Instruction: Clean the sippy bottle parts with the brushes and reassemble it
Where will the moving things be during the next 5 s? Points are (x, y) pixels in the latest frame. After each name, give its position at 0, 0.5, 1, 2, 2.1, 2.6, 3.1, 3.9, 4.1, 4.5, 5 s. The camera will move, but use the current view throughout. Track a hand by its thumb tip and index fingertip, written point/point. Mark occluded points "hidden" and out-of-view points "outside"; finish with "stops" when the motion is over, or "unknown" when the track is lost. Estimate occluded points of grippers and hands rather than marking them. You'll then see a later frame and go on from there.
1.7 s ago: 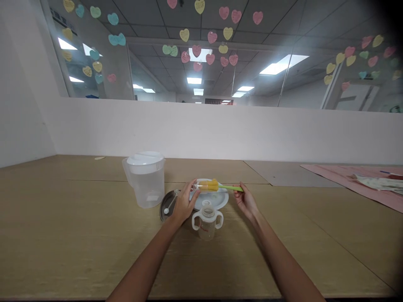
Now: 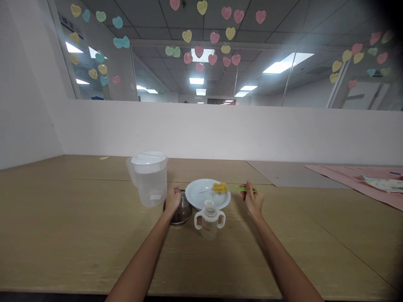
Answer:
yellow sponge brush with green handle: (234, 189) (230, 188) (232, 189) (230, 194) (230, 193) (228, 192) (230, 189) (225, 191) (230, 188) (228, 192) (226, 192)
white screw collar ring: (209, 203) (209, 203) (209, 203) (209, 203) (209, 203) (209, 203) (209, 203) hidden hidden hidden (204, 189)
left hand: (177, 194)/(180, 188) (201, 194)/(207, 194) (213, 191)/(213, 192) (185, 192)/(183, 204) (186, 194)/(184, 205) (185, 192)/(181, 201) (191, 191)/(190, 198) (207, 205)/(209, 206) (207, 203)/(205, 208) (208, 203)/(208, 202) (204, 195)/(203, 184)
right hand: (248, 182)/(239, 187) (243, 183)/(235, 188) (251, 182)/(240, 187) (250, 184)/(239, 190) (250, 184)/(238, 190) (244, 184)/(235, 190) (252, 182)/(240, 187) (237, 186)/(230, 191) (250, 183)/(239, 187) (249, 183)/(239, 190) (244, 185)/(240, 192)

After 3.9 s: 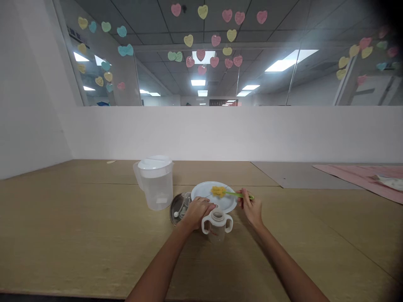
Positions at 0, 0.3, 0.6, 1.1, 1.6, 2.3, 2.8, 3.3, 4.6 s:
yellow sponge brush with green handle: (231, 195) (236, 191) (234, 196) (232, 195) (226, 194) (235, 190) (253, 186) (253, 182) (258, 196)
white screw collar ring: hidden hidden hidden (210, 193) (211, 193) (216, 195) (208, 204) (212, 199) (184, 201)
left hand: (214, 208)/(216, 210) (214, 207)/(211, 212) (215, 207)/(215, 206) (210, 199)/(210, 188) (211, 199)/(209, 188) (206, 202)/(207, 199) (209, 205)/(207, 207) (214, 203)/(216, 197) (190, 203)/(183, 204)
right hand: (244, 190)/(236, 194) (256, 186)/(245, 190) (256, 186)/(245, 193) (250, 188)/(246, 195) (245, 188)/(242, 194) (257, 188)/(252, 193) (269, 190)/(267, 197) (241, 163)/(244, 165) (236, 188)/(234, 189)

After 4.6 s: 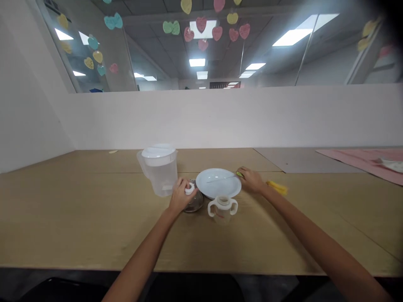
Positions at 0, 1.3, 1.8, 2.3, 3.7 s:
yellow sponge brush with green handle: (263, 182) (266, 186) (267, 183) (262, 182) (255, 171)
clear sippy bottle with white handles: (222, 211) (222, 211) (222, 211) (222, 211) (198, 182)
white screw collar ring: (190, 189) hidden (192, 201) stops
left hand: (195, 190)/(189, 191) (202, 182)/(198, 170) unknown
right hand: (241, 175)/(238, 175) (246, 174)/(243, 171) (248, 173)/(245, 171) (245, 173)/(242, 172) (275, 163)/(266, 171)

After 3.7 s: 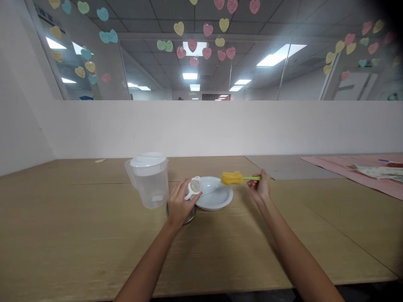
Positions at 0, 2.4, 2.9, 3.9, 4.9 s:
yellow sponge brush with green handle: (244, 178) (228, 206) stops
clear sippy bottle with white handles: (189, 190) (214, 221) stops
clear nipple with weighted straw: hidden hidden (179, 198) (181, 185) (201, 194)
thin wire straw brush: (214, 190) (214, 190) (214, 190) (215, 190) (208, 181)
left hand: (199, 193)/(191, 181) (181, 192)/(182, 191) (182, 196)/(179, 203) (188, 185)/(188, 181) (201, 196)/(205, 198)
right hand: (263, 170)/(256, 178) (233, 185)/(233, 193) (230, 186)/(233, 199) (230, 184)/(229, 185) (215, 176)/(216, 172)

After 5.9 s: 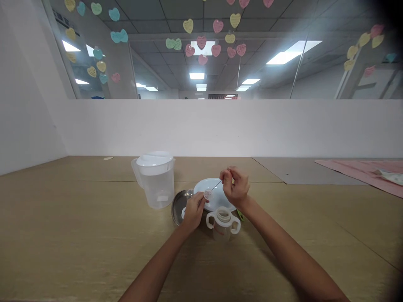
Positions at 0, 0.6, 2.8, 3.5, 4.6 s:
white screw collar ring: (184, 214) (184, 214) (184, 214) hidden (192, 204)
clear nipple with weighted straw: (207, 195) (206, 194) (212, 197) (212, 189) (225, 182)
thin wire straw brush: (216, 185) (215, 186) (215, 185) hidden (217, 199)
left hand: (207, 196)/(209, 203) (206, 196)/(210, 204) (212, 199)/(215, 202) (208, 196)/(206, 196) (186, 199)/(188, 194)
right hand: (223, 173)/(226, 169) (224, 175)/(227, 170) (236, 180)/(231, 180) (219, 189)/(217, 186) (221, 180)/(220, 182)

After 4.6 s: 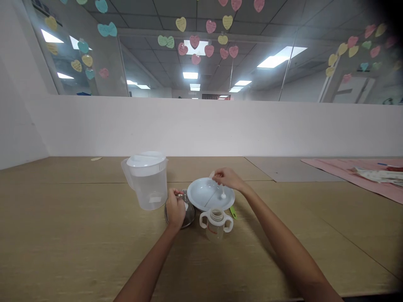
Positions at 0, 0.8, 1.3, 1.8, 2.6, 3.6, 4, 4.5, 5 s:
white screw collar ring: (185, 205) (184, 193) (189, 193) (194, 194) stops
clear nipple with weighted straw: (218, 182) (212, 181) (213, 197) (197, 193) (199, 194) (199, 192) (200, 184) (201, 189) (200, 189)
left hand: (179, 199)/(182, 195) (180, 194)/(174, 189) unknown
right hand: (214, 179)/(213, 182) (211, 186)/(209, 186) (217, 202)/(213, 201) (195, 191)/(190, 187) (197, 192)/(193, 190) (201, 192)/(196, 190) (202, 187)/(203, 187) (205, 188)/(201, 190) (201, 188)/(205, 191)

